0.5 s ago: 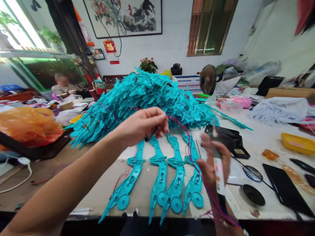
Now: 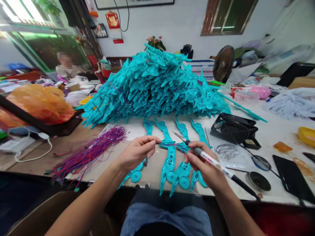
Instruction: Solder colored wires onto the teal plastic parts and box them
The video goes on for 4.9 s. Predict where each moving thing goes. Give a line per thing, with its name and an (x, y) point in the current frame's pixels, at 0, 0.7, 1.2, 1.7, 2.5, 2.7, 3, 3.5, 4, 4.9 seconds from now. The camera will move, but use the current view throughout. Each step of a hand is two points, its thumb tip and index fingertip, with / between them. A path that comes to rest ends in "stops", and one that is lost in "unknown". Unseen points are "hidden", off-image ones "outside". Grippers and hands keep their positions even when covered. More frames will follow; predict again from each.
white soldering iron: (207, 157) (188, 141) (191, 148) (258, 191) (268, 197) (267, 199) (194, 175) (182, 172) (246, 196) (196, 179)
round flux tin: (258, 182) (258, 182) (258, 182) (258, 182) (252, 182) (250, 179) (184, 163) (174, 160) (232, 177) (231, 170)
left hand: (157, 141)/(160, 140) (156, 154)/(156, 159) (167, 163)/(166, 164) (169, 165)/(164, 168) (168, 158)/(163, 160) (168, 157)/(164, 160) (169, 159)/(165, 161) (167, 159)/(166, 161) (164, 159)/(161, 161) (169, 155)/(166, 157)
right hand: (187, 153)/(189, 146) (173, 139)/(169, 135) (181, 143)/(178, 139) (244, 174)/(240, 172) (245, 181)/(272, 182) (239, 179)/(266, 177) (184, 172)/(190, 156) (173, 168)/(177, 153) (222, 179)/(246, 175) (184, 168)/(181, 163)

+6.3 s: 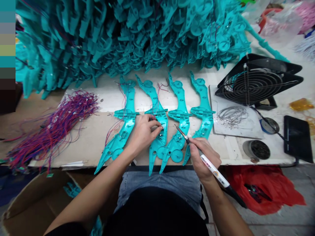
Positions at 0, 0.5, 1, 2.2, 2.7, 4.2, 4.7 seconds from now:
white soldering iron: (207, 161) (199, 164) (191, 166) (198, 164) (200, 149) (194, 144) (196, 147)
red and blue wire pair: (158, 105) (158, 107) (157, 108) (157, 107) (130, 105) stops
left hand: (161, 127)/(162, 125) (154, 132)/(154, 133) (156, 136)/(156, 137) (156, 136)/(157, 137) (151, 130)/(144, 117) (138, 29)/(138, 18) (182, 2)/(173, 17)
right hand: (192, 144)/(188, 138) (183, 149)/(180, 144) (176, 153)/(172, 149) (182, 149)/(180, 142) (187, 136)/(188, 126) (186, 133)/(186, 123) (190, 137)/(189, 128)

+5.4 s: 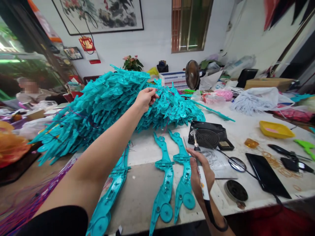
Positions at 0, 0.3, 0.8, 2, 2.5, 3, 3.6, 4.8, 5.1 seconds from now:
white soldering iron: (202, 176) (214, 181) (179, 157) (165, 143) (172, 177) (183, 189) (186, 219) (185, 228) (184, 227)
red and blue wire pair: (157, 100) (168, 98) (152, 145) (149, 157) (157, 164) (159, 159) stops
left hand: (158, 91)/(157, 92) (171, 88)/(168, 90) (146, 140)/(149, 142) (148, 180)/(149, 184) (158, 178)/(159, 181) (159, 180)/(158, 183) (156, 185)/(155, 189) stops
right hand: (192, 159)/(191, 150) (201, 161)/(205, 153) (159, 153)/(166, 142) (156, 146)/(155, 141) (161, 174)/(161, 168) (172, 183)/(170, 174) (174, 205)/(169, 200) (172, 211)/(166, 204) (171, 210)/(166, 204)

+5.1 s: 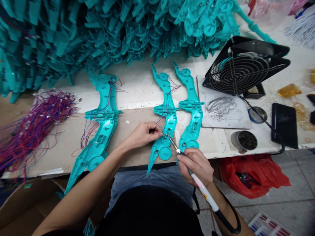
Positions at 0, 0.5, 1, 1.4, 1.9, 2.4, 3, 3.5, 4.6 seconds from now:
white soldering iron: (197, 180) (202, 173) (174, 133) (199, 148) (204, 166) (202, 168) (200, 171) (200, 174) (251, 157)
red and blue wire pair: (167, 105) (167, 104) (166, 106) (168, 103) (170, 103) (170, 103) (171, 103) (171, 102) (175, 105)
left hand: (163, 134)/(160, 136) (163, 134)/(160, 136) (162, 133)/(161, 133) (167, 127)/(165, 128) (167, 128)/(167, 130) (168, 128)/(167, 130) (169, 129)/(168, 130) (169, 129)/(168, 130) (170, 132)/(167, 134)
right hand: (181, 160)/(177, 157) (184, 154)/(183, 147) (164, 126)/(159, 117) (183, 134)/(182, 123) (188, 148)/(184, 145) (187, 149)/(183, 146) (185, 151)/(181, 148) (186, 153)/(182, 149) (237, 136)/(234, 132)

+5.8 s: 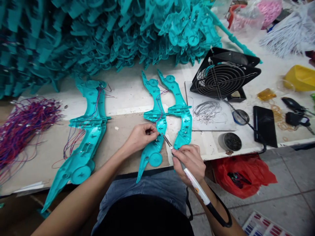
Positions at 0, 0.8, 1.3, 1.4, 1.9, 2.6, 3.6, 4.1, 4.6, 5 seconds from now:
white soldering iron: (190, 174) (202, 157) (195, 145) (194, 145) (191, 136) (158, 141) hidden hidden hidden (176, 152)
teal plastic bow-shaped part: (159, 119) (159, 119) (160, 118) (159, 117) (82, 118) (88, 116) stops
left hand: (159, 133)/(156, 136) (158, 133)/(157, 135) (162, 148)/(156, 124) (159, 147)/(154, 125) (73, 163)/(68, 131) (25, 111)/(35, 104) outside/(14, 47) outside unknown
right hand: (174, 156)/(171, 151) (189, 143)/(189, 132) (184, 131)/(187, 120) (183, 131)/(186, 120) (177, 124)/(183, 111) (145, 130)/(148, 117) unknown

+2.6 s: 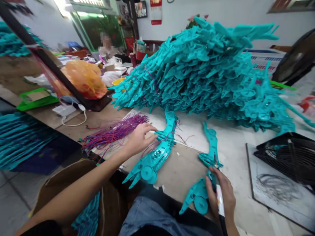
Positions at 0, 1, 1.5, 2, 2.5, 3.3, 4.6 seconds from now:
white soldering iron: (220, 195) hidden hidden hidden (273, 219) outside (237, 192)
red and blue wire pair: hidden hidden hidden (147, 66) (152, 62) (270, 115) (216, 156)
left hand: (158, 133)/(158, 129) (161, 99)/(158, 101) (130, 81)/(129, 82) (143, 47)/(144, 53) (159, 24)/(164, 9) (265, 80)/(283, 68) (207, 174)/(197, 175)

